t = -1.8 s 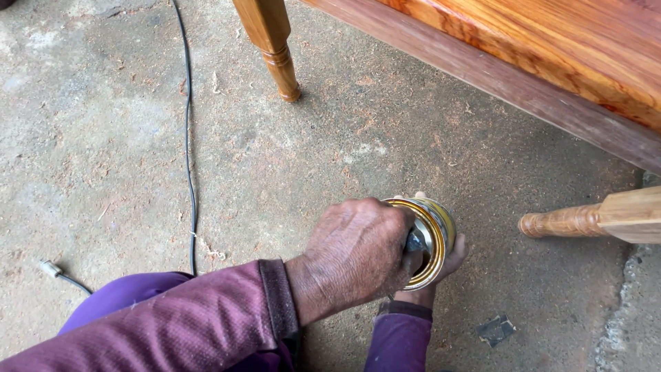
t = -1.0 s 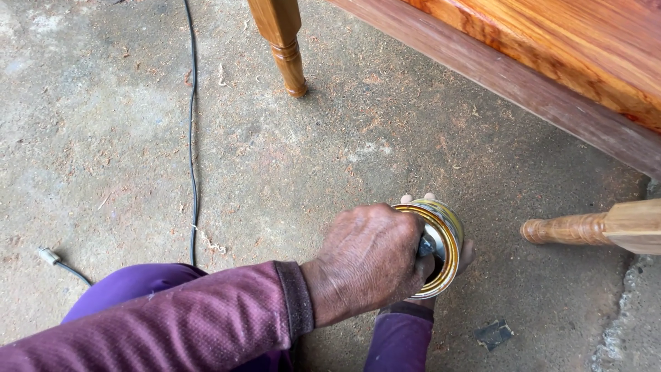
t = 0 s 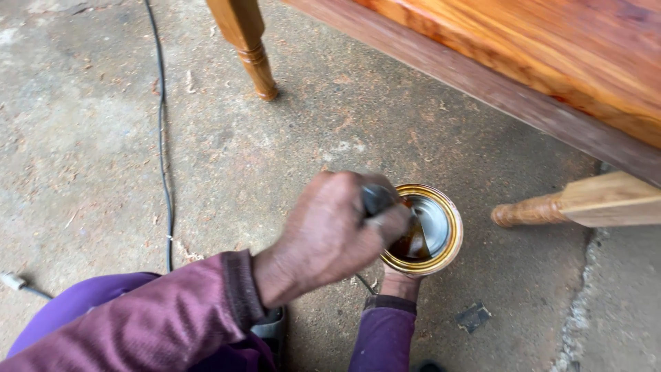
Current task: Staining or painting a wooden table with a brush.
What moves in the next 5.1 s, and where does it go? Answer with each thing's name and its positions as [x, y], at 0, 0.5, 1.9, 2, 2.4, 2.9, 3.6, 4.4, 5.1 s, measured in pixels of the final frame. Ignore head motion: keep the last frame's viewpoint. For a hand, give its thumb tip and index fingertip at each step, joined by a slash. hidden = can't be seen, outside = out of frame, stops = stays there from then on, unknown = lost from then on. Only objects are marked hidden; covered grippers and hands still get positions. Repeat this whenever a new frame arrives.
yellow and green varnish can: [421, 229] [439, 225] [436, 252] [441, 251] [438, 251] [445, 255] [490, 263] [482, 263] [490, 267]
paintbrush with yellow and black handle: [397, 219] [403, 192] [409, 215] [403, 218] [412, 233] [394, 222] [452, 161] [302, 86] [254, 75]
left hand: [397, 226]/[391, 220] [380, 159]/[388, 175] [385, 208]/[393, 203] [378, 214]/[386, 206] [392, 253]/[397, 226] [360, 241]/[372, 216] [424, 176]/[422, 157] [302, 110]/[298, 91] [263, 98]/[261, 83]
right hand: [438, 230]/[411, 194] [482, 248]/[469, 208] [477, 268]/[452, 228] [477, 269]/[451, 226] [478, 273]/[454, 228] [487, 278]/[457, 226] [512, 288]/[474, 238] [505, 286]/[466, 241] [510, 294]/[471, 246]

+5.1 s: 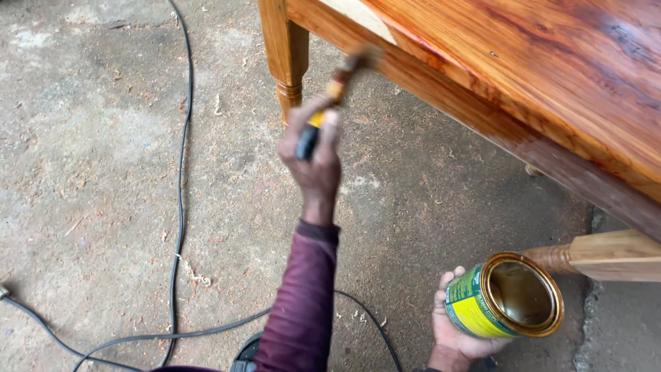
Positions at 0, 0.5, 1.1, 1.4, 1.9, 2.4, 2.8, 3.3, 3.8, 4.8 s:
yellow and green varnish can: [505, 297] [505, 294] [511, 331] [509, 341] outside [579, 369] outside [571, 367] [570, 362] outside
paintbrush with yellow and black handle: [335, 96] [361, 117] [564, 235] [384, 126] [563, 231] [401, 110] outside [472, 140] [446, 160] outside
left hand: [340, 116]/[338, 104] [373, 142]/[369, 127] [555, 265]/[558, 239] [392, 155]/[383, 136] [554, 264]/[549, 243] [411, 136]/[393, 110] [641, 328]/[632, 289] [484, 166]/[468, 136] [464, 187]/[447, 161] outside
right hand: [525, 324]/[487, 276] [527, 320]/[489, 273] [509, 332]/[484, 282] [525, 371]/[497, 311] outside/[567, 363] outside/[564, 342] outside/[581, 343] outside/[554, 340] outside/[554, 338] outside/[576, 351]

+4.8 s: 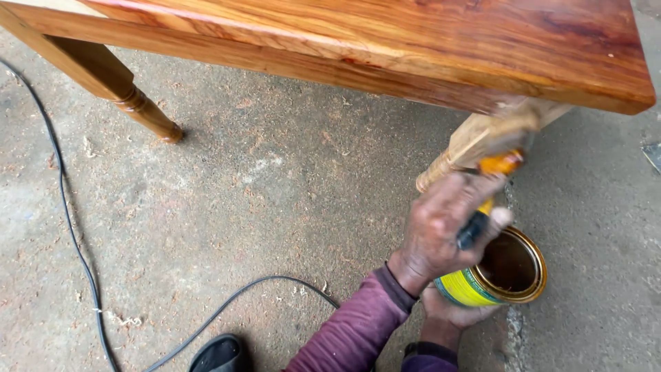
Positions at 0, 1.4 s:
paintbrush with yellow and black handle: [498, 174] [355, 128]
left hand: [491, 204]/[478, 168] [342, 155]/[338, 129]
right hand: [515, 292]/[485, 242] [512, 292]/[471, 247]

